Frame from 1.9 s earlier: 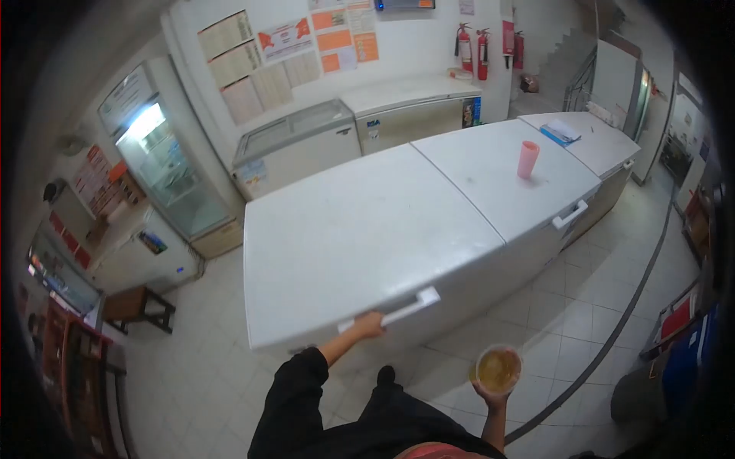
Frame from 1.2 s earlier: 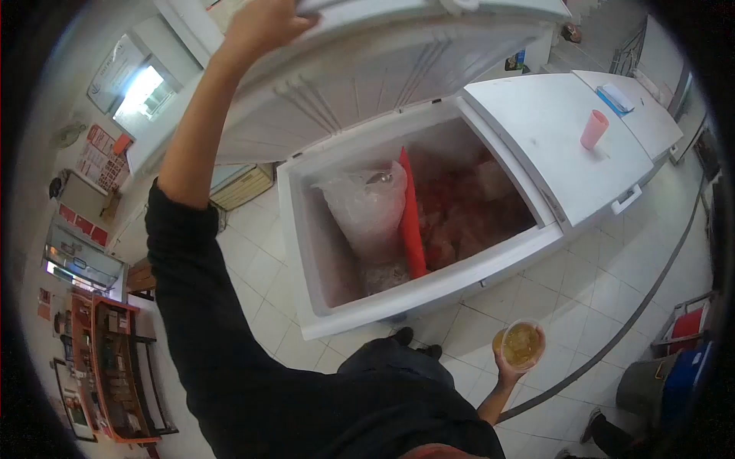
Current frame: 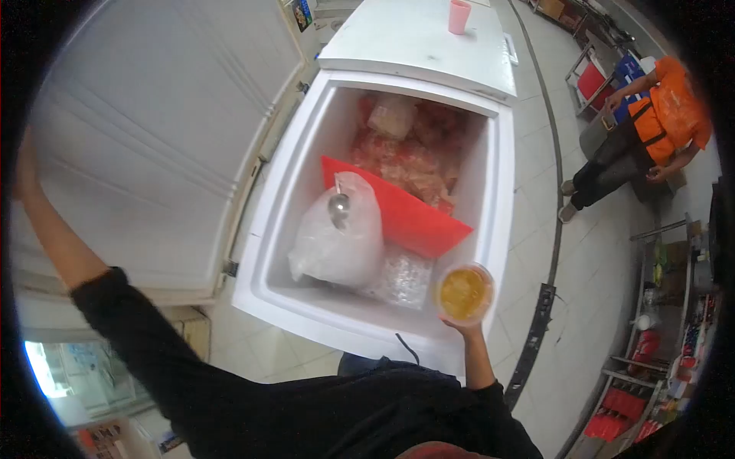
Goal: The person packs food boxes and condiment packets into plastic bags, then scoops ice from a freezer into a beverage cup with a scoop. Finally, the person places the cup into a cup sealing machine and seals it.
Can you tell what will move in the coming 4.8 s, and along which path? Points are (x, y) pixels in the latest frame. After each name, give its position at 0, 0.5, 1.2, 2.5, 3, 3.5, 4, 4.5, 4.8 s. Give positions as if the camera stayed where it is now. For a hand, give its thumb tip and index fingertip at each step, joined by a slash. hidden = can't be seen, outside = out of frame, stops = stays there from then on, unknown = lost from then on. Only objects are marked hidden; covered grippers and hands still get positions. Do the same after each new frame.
white chest freezer lid: (144, 149) (214, 115) stops
clear plastic cup of tea: (464, 294) (409, 286) (410, 277) (414, 258) (421, 261) (426, 253) stops
metal ice scoop: (339, 207) (341, 210) (319, 192) (324, 208) (346, 209) (331, 218) (336, 219) (314, 191) (335, 223)
right hand: (435, 314)/(475, 273) (374, 296)/(414, 272) (378, 288)/(414, 267) (385, 270)/(422, 243) (395, 269)/(435, 246) (397, 262)/(439, 237) unknown

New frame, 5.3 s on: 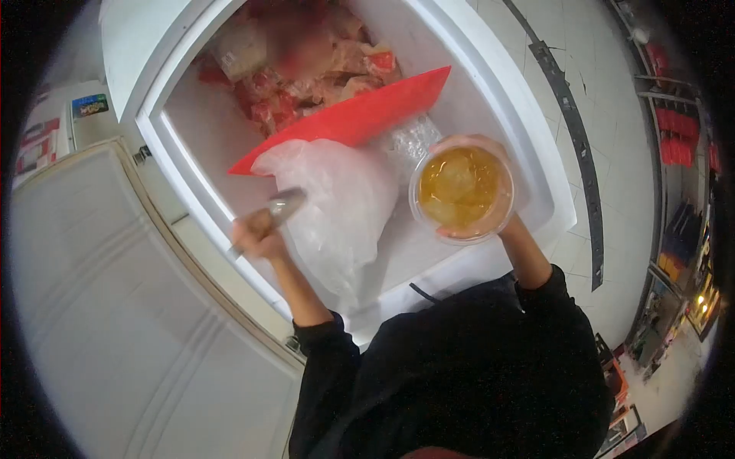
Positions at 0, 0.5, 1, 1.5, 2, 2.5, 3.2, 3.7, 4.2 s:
clear plastic cup of tea: (461, 190) (464, 203) hidden hidden hidden hidden hidden hidden (460, 206)
metal ice scoop: (281, 209) (315, 218) (231, 223) (322, 232) (248, 252) (297, 222) (306, 223) (315, 232) (331, 215)
left hand: (301, 230)/(308, 229) (274, 195)/(282, 214) (205, 247)/(227, 257) (299, 234)/(311, 239) (220, 269)/(238, 270) (277, 217)/(288, 221) (290, 209)/(303, 218) (303, 198)/(302, 213) (337, 206)/(336, 210)
right hand: (437, 229)/(454, 148) (442, 242)/(463, 160) unknown

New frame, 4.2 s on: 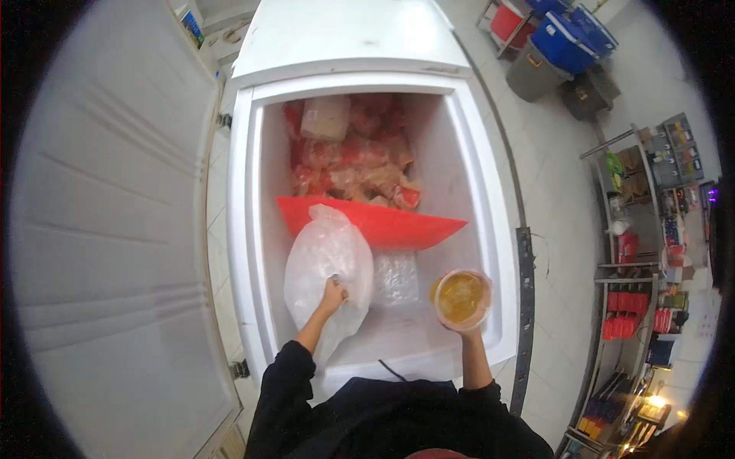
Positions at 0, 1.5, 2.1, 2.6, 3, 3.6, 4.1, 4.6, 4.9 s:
white chest freezer lid: (121, 247) (121, 247) (121, 247) (121, 247) (121, 247) (121, 247) (121, 247) (45, 246) (149, 399)
clear plastic cup of tea: (461, 299) (377, 307) (384, 306) (364, 315) (370, 303) (372, 301) (413, 323) (522, 339) (573, 353)
metal ice scoop: (336, 283) (310, 242) (310, 245) (319, 256) (302, 246) (277, 251) (291, 256) (291, 256) hidden
left hand: (345, 280)/(343, 282) (238, 209)/(252, 243) (225, 241)/(246, 266) (246, 235)/(268, 275) (217, 234)/(237, 260) (185, 238)/(207, 260) (320, 405)/(273, 379) unknown
right hand: (435, 323)/(465, 280) (360, 333)/(378, 284) (367, 333)/(387, 280) (350, 343)/(363, 288) (353, 328)/(371, 277) (356, 327)/(374, 275) (388, 348)/(422, 297) (500, 362)/(532, 319) (560, 372)/(579, 334)

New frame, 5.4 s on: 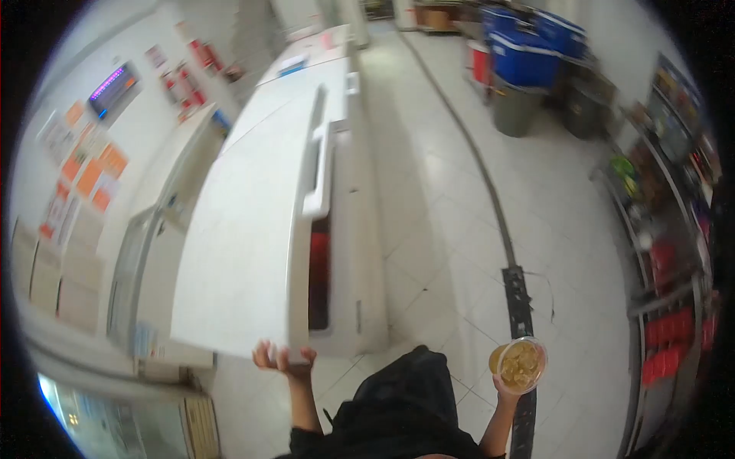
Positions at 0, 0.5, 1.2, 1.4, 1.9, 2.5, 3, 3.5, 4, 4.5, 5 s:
white chest freezer lid: (253, 218) (385, 80) hidden hidden hidden hidden hidden hidden hidden hidden hidden
clear plastic cup of tea: (519, 365) (629, 253) (681, 168) (682, 160) (696, 160) hidden hidden hidden hidden hidden hidden
left hand: (301, 347)/(282, 348) (448, 217)/(430, 206) (683, 178)/(681, 161) (684, 168)/(681, 154) (697, 166)/(694, 151) (696, 154)/(697, 150) unknown
right hand: (489, 375)/(539, 347) (617, 253)/(634, 245) (684, 180)/(685, 182) (686, 183)/(683, 186) (689, 182)/(689, 183) (693, 178)/(693, 183) unknown

